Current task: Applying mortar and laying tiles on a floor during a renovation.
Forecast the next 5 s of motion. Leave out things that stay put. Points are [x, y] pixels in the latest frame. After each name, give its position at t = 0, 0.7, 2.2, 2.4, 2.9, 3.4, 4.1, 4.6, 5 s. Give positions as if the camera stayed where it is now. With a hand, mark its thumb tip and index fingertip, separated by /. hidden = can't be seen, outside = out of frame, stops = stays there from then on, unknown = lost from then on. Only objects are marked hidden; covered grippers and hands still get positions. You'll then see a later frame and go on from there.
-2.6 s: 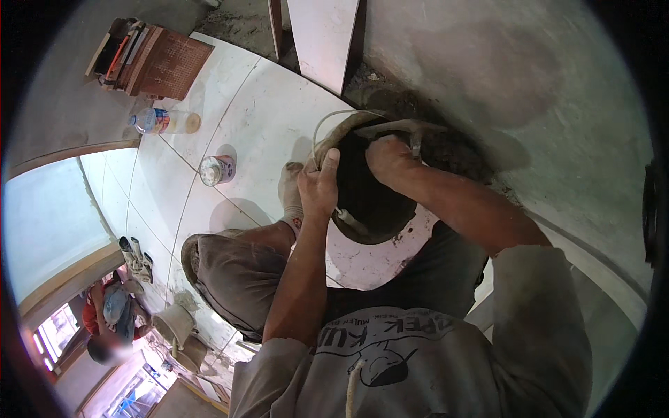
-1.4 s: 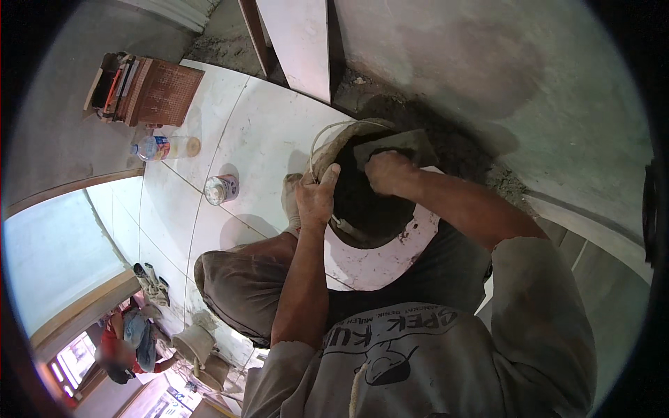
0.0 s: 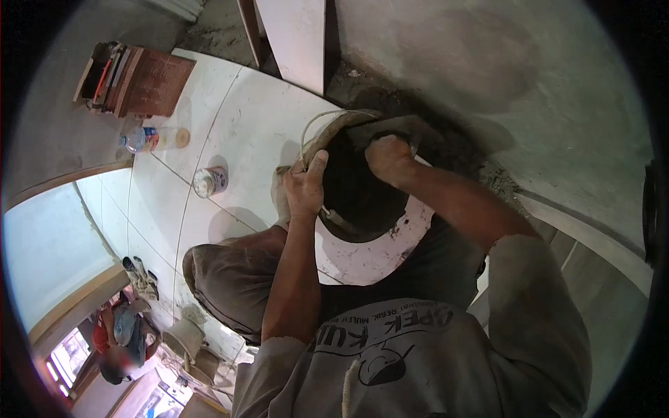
grey bucket with pale handle grip: [358, 178] [353, 179] [359, 178] [357, 179] [348, 189] [344, 186] [356, 171] [342, 173] [343, 171]
rectangular steel trowel: [393, 134] [397, 146] [398, 137] [402, 140] [409, 186] [380, 208] [393, 195] [440, 108] [455, 106]
left hand: [330, 155]/[324, 152] [310, 154]/[311, 152] [334, 154]/[330, 151] [342, 158]/[336, 151] [316, 174]/[313, 161] [297, 175]/[298, 163] [296, 151]/[303, 145] [277, 172]/[285, 163] [280, 168]/[288, 161]
right hand: [378, 162]/[381, 161] [381, 169]/[383, 167] [380, 169]/[381, 169] [386, 167]/[388, 167] [386, 205]/[398, 205] [365, 220]/[381, 220] [389, 205]/[398, 206] [426, 135]/[434, 125] [442, 133]/[453, 124]

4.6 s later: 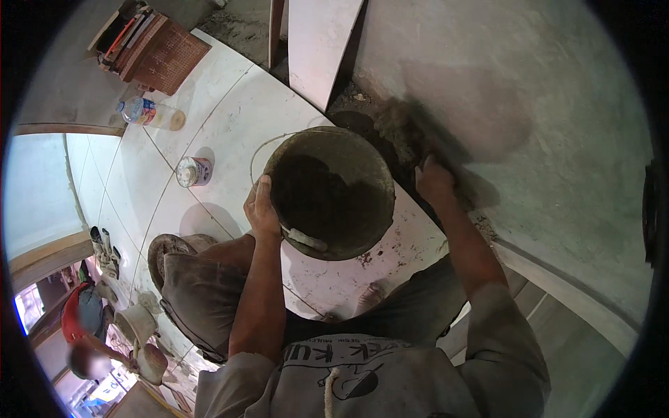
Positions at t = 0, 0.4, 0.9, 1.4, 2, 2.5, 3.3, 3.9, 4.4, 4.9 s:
grey bucket with pale handle grip: [329, 193] [331, 191] [349, 198] [356, 202] [339, 199] [333, 207] [349, 202] [339, 208] [344, 202] [350, 200]
rectangular steel trowel: [437, 148] [447, 151] [382, 161] [394, 194] [384, 193] [339, 240] [389, 179] [372, 240] [370, 226] [394, 223]
left hand: [265, 178]/[274, 171] [268, 174]/[277, 170] [306, 167]/[312, 172] [337, 165]/[334, 176] [281, 167]/[290, 182] [270, 178]/[279, 184] [311, 159]/[309, 182] [284, 171]/[293, 184] [289, 163]/[293, 181] [300, 160]/[300, 173]
right hand: [418, 172]/[428, 163] [435, 173]/[447, 165] [362, 190]/[366, 191] [377, 217]/[376, 212] [357, 211]/[363, 212] [328, 239]/[339, 246] [374, 201]/[374, 202] [359, 240]/[369, 247] [349, 242]/[359, 248] [363, 230]/[364, 230]

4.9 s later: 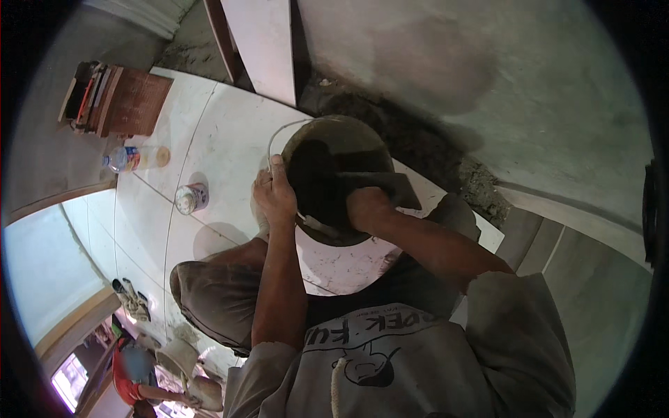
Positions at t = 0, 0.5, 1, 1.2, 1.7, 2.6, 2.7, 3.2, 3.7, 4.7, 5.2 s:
grey bucket with pale handle grip: [337, 181] [352, 177] [369, 105] [402, 146] [349, 195] [313, 172] [316, 172] [326, 202] [399, 159] [354, 181] [334, 214]
rectangular steel trowel: [376, 189] [449, 180] [423, 161] [410, 141] [415, 169] [369, 212] [364, 234] stops
left hand: [279, 157]/[284, 169] [310, 144]/[305, 156] [411, 136]/[383, 130] [371, 135]/[348, 143] [297, 172]/[290, 165] [252, 167]/[244, 166] [254, 166]/[249, 165] [266, 170]/[272, 172] [219, 174]/[230, 170] [204, 168]/[211, 163] [202, 170]/[210, 166]
right hand: [360, 206]/[361, 206] [424, 198]/[435, 191] [404, 157]/[412, 160] [398, 155]/[408, 154] [410, 192]/[421, 181] [370, 213]/[377, 213] [379, 199]/[392, 187] [321, 224]/[331, 210] [423, 118]/[428, 117] [377, 141]/[388, 136] [342, 178]/[356, 169]

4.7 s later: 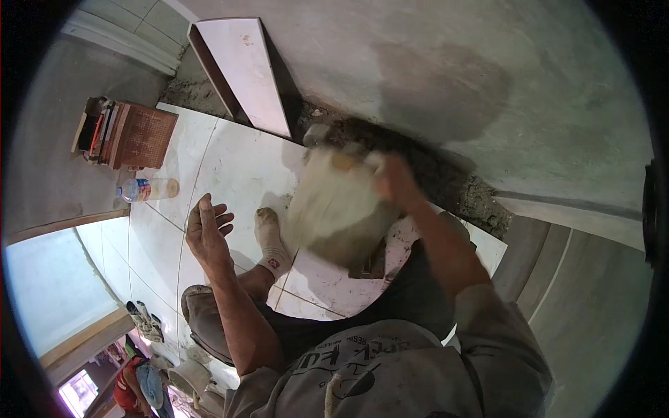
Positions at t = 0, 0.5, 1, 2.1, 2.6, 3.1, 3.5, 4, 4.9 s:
grey bucket with pale handle grip: [340, 207] [324, 239] [323, 216] [163, 353] [142, 377] [216, 382] [232, 372] [212, 387] hidden
rectangular steel trowel: [368, 263] [368, 263] [368, 263] [368, 263] [368, 263] [368, 263] [368, 263] [368, 263] [371, 236]
left hand: [204, 202]/[211, 197] [202, 204]/[211, 200] [222, 239]/[232, 233] [184, 377]/[177, 383] [175, 390]/[173, 396] [243, 387]/[239, 391] [265, 380]/[262, 381] [180, 356]/[178, 355] [285, 199]/[267, 191]
right hand: [358, 168]/[371, 162] [330, 205]/[344, 195] [336, 229]/[337, 223] [365, 228]/[363, 198] [362, 205]/[368, 182] [337, 211]/[343, 193] [339, 111]/[347, 91] [339, 176]/[351, 163] [364, 258]/[387, 256]

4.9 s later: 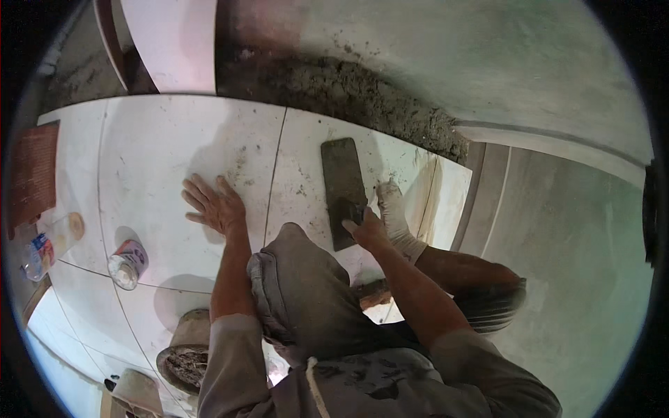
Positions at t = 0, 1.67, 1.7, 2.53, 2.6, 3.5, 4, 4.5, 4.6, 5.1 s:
rectangular steel trowel: [344, 193] [393, 146] [392, 146] [297, 121] [303, 118] [421, 147] [377, 144] [348, 136] [341, 141] [359, 161]
right hand: [346, 222]/[366, 211] [405, 141]/[404, 153] [401, 143]/[402, 155] [298, 118]/[318, 119] [307, 115]/[327, 116] [430, 142]/[425, 153] [384, 142]/[390, 156] [357, 138]/[362, 145] [342, 134]/[352, 143] [368, 144]/[374, 141]

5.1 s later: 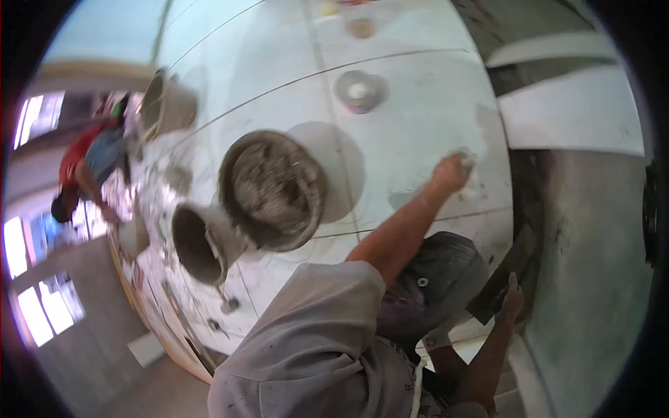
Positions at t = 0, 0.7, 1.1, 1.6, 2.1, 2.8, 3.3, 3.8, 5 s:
rectangular steel trowel: [504, 274] [465, 139] [321, 132] [383, 153] [503, 182] [524, 271] [470, 254] [436, 233] [525, 287]
dark bucket full of mortar: [273, 190] [273, 190] [276, 190] [304, 185] [422, 178] [453, 186] [451, 182] [451, 182] [428, 170]
left hand: [470, 168]/[461, 156] [212, 213]/[216, 210] [221, 217]/[235, 205] [230, 196]/[252, 181] [340, 151]/[366, 146] [400, 132]/[400, 138] [389, 141]/[392, 146] [386, 139]/[389, 145] [363, 125]/[358, 141]
right hand: [509, 275]/[507, 278] [450, 174]/[462, 174] [316, 162]/[326, 165] [360, 173]/[362, 180] [486, 186]/[479, 185] [514, 280]/[527, 284] [463, 246]/[475, 257] [439, 209]/[441, 229] [529, 307]/[524, 314]

